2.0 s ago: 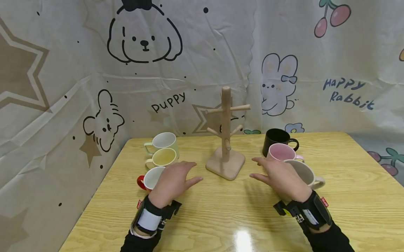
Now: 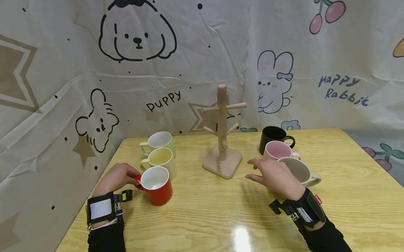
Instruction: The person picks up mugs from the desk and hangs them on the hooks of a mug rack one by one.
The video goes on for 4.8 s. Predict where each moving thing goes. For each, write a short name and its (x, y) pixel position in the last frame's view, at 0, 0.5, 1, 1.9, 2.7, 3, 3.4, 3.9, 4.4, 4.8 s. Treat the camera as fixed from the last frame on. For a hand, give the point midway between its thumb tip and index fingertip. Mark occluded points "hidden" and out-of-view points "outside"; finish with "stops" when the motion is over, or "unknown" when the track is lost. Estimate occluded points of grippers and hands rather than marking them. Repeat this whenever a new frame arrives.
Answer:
red mug: (157, 186) (164, 185) (165, 183) (183, 181) (215, 182) (218, 183) (218, 185) (219, 185) (221, 185) (224, 184)
left hand: (141, 180) (148, 178) (150, 174) (169, 170) (199, 171) (201, 172) (199, 174) (200, 173) (202, 174) (204, 173)
right hand: (242, 169) (242, 169) (241, 169) (241, 169) (241, 169) (241, 168) (241, 169) (232, 158) (218, 173) (220, 174)

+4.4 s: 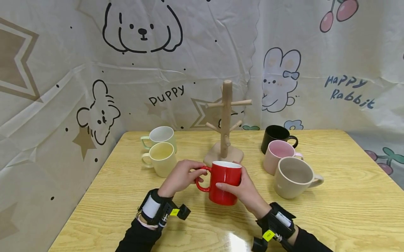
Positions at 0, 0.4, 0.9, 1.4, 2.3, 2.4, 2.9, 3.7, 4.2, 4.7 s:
red mug: (225, 183) (227, 182) (237, 176) (238, 169) (237, 161) (237, 160) (236, 159) (230, 156) stops
left hand: (204, 171) (206, 171) (196, 166) (193, 171) (196, 177) (196, 177) (198, 178) stops
right hand: (220, 170) (222, 171) (232, 165) (237, 159) (236, 153) (236, 153) (236, 152) (231, 153) (232, 153) (236, 153)

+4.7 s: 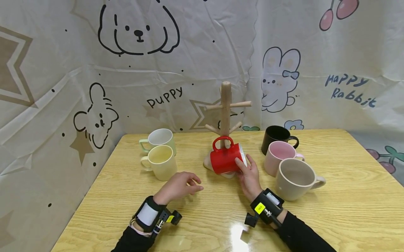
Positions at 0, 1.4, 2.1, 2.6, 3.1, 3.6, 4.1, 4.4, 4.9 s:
red mug: (227, 158) (227, 158) (227, 158) (227, 158) (221, 158) (212, 154) (207, 146) stops
right hand: (236, 155) (243, 111) (217, 91) stops

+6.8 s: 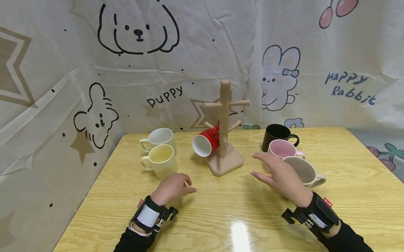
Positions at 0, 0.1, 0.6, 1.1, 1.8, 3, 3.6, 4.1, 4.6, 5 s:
pale yellow mug: (163, 162) (163, 162) (163, 162) (163, 162) (163, 162) (167, 163) (173, 164) (184, 168) (202, 175) (214, 173)
left hand: (190, 186) (190, 185) (191, 183) (189, 176) (150, 153) (148, 159) (155, 158) (164, 160) (179, 163) (191, 165)
right hand: (247, 163) (246, 166) (245, 171) (244, 173) unknown

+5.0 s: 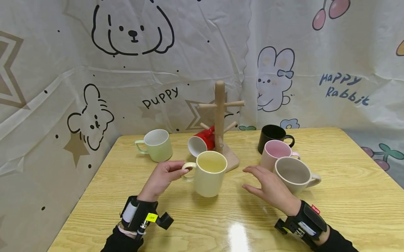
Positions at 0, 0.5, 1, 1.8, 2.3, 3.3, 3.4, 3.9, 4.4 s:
pale yellow mug: (210, 174) (217, 174) (222, 179) (227, 185) (227, 186) (235, 172) (235, 170) (235, 160) (234, 161)
left hand: (186, 166) (193, 168) (198, 173) (201, 176) (203, 177) (197, 175) (199, 178) (200, 179) (201, 181)
right hand: (238, 176) (238, 176) (240, 174) (226, 166) (216, 172) (230, 161) (231, 159) (233, 150) (232, 151)

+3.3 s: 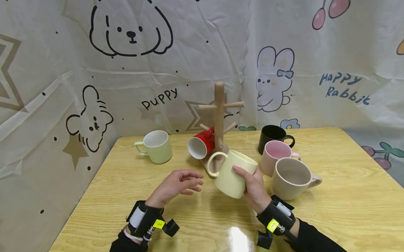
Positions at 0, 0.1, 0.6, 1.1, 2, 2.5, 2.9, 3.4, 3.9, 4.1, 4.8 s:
pale yellow mug: (235, 174) (235, 172) (235, 161) (234, 162) (224, 158) stops
left hand: (197, 177) (199, 179) (200, 181) (201, 183) (203, 183) (204, 185) (204, 185) (204, 185) (202, 185) (200, 185) (203, 190)
right hand: (230, 162) (231, 160) (233, 151) (232, 152) (226, 154) (227, 155) (230, 153) (236, 150) (250, 122) (241, 106) (211, 91)

